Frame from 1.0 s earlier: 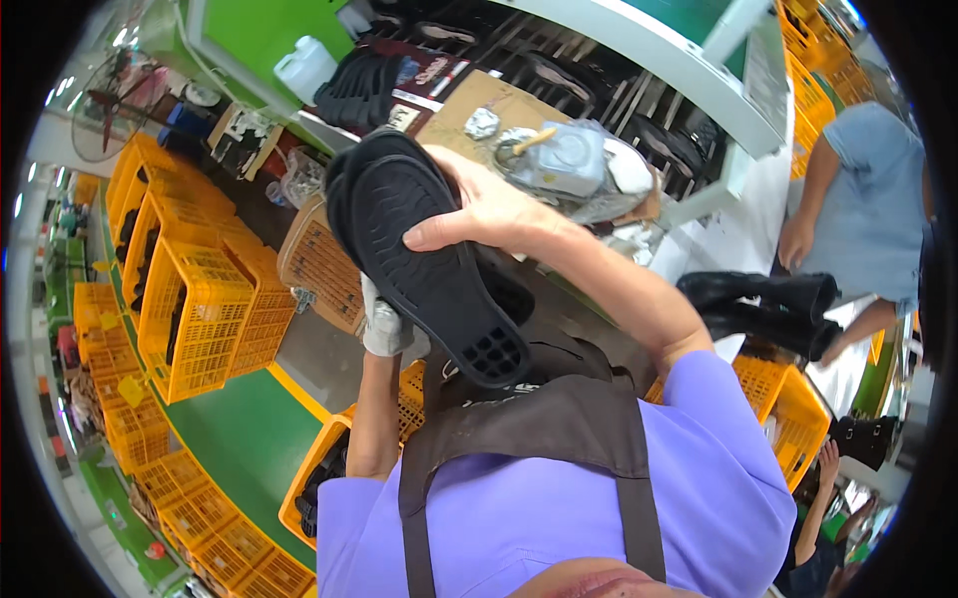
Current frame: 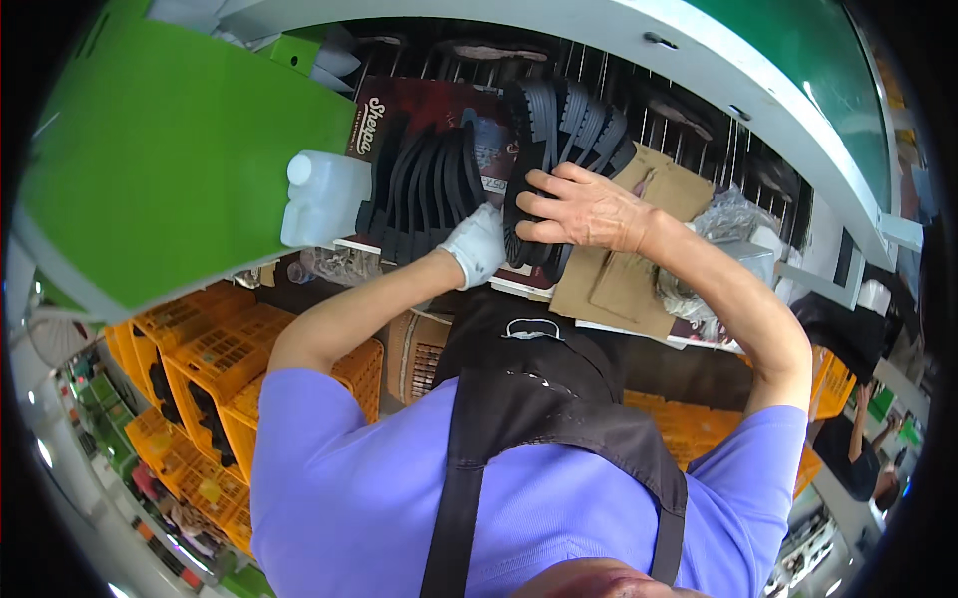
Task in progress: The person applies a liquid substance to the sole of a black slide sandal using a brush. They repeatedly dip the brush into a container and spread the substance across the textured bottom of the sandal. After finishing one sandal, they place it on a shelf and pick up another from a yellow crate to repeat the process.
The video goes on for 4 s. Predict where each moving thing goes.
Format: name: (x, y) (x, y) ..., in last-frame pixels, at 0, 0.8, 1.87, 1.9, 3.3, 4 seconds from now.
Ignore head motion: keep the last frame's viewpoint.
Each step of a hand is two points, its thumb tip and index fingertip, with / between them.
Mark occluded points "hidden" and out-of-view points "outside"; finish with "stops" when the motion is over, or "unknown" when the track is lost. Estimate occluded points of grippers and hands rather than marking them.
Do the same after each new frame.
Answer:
stack of black rubber soles: (560, 167) (569, 232) (621, 334) (621, 333) (594, 367) (580, 338)
stack of black rubber soles: (424, 187) (424, 187) (433, 201) (434, 203) (438, 250) (418, 203)
left hand: (505, 250)/(508, 238) (479, 161)/(457, 131) (460, 141)/(444, 126) (462, 144)/(448, 130) (440, 168)/(352, 146) (470, 235)/(469, 215)
right hand: (554, 223)/(527, 225) (576, 302)/(542, 307) (584, 391)/(566, 396) (584, 390)/(566, 395) (605, 392)/(586, 394) (593, 366)/(573, 362)

